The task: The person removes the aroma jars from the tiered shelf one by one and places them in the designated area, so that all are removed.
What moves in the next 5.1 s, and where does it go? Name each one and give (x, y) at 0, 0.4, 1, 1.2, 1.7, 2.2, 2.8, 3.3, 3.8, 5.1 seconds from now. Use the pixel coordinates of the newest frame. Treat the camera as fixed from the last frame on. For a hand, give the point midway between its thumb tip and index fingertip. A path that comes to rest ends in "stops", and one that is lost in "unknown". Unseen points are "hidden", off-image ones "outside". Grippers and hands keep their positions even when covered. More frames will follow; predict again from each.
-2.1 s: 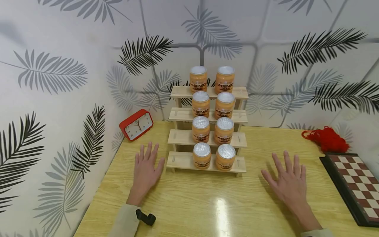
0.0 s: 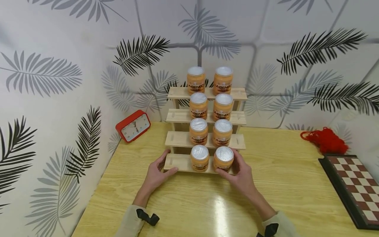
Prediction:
orange aroma jar with silver lid: (224, 159) (224, 159) (224, 159) (224, 159) (224, 159) (229, 157) (248, 148) (265, 140) (263, 142) (253, 125)
right hand: (221, 156) (220, 156) (220, 156) (219, 156) (221, 156) (225, 154) (243, 148) (258, 140) (257, 141) (248, 125)

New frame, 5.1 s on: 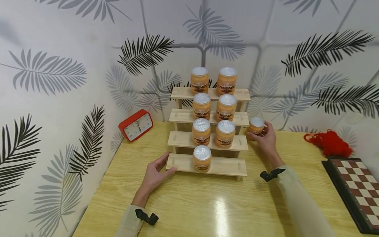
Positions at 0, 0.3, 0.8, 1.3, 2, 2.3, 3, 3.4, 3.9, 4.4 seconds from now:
right hand: (251, 126) (250, 126) (250, 127) (255, 130) (260, 140) (256, 151) (232, 159) (220, 160) (212, 158) (207, 156)

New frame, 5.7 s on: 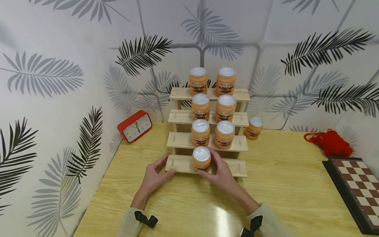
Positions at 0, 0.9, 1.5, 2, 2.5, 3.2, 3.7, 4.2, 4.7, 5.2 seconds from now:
orange aroma jar with silver lid: (201, 159) (201, 159) (202, 160) (207, 159) (222, 160) (248, 158) (265, 153) (271, 147) (272, 139) (271, 132)
right hand: (201, 156) (201, 156) (201, 157) (205, 156) (220, 158) (244, 156) (259, 151) (265, 144) (266, 138) (265, 130)

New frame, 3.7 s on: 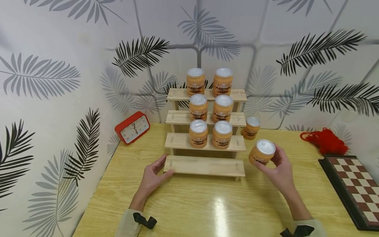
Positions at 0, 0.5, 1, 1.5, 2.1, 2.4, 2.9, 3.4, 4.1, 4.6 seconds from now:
orange aroma jar with silver lid: (262, 152) (268, 146) (269, 138) (268, 131) stops
right hand: (257, 150) (262, 144) (263, 137) (262, 130) (263, 128) (264, 128) (268, 128) (272, 132) (260, 136) (236, 139)

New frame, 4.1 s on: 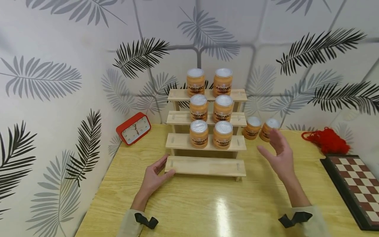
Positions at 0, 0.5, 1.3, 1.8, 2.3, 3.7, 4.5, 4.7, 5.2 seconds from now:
orange aroma jar with silver lid: (223, 134) (223, 134) (223, 134) (223, 134) (223, 134) (258, 132) (277, 134) (281, 134) (287, 135)
right hand: (261, 136) (237, 139) (222, 134) (220, 133) (220, 133) (252, 131) (270, 133) (273, 132) (279, 133)

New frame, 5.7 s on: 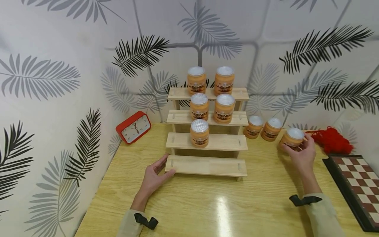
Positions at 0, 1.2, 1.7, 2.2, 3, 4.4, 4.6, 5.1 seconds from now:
orange aroma jar with silver lid: (291, 139) (292, 132) stops
right hand: (284, 136) (284, 131) (282, 130) (287, 131) (278, 135) (234, 138) (227, 137) (213, 136)

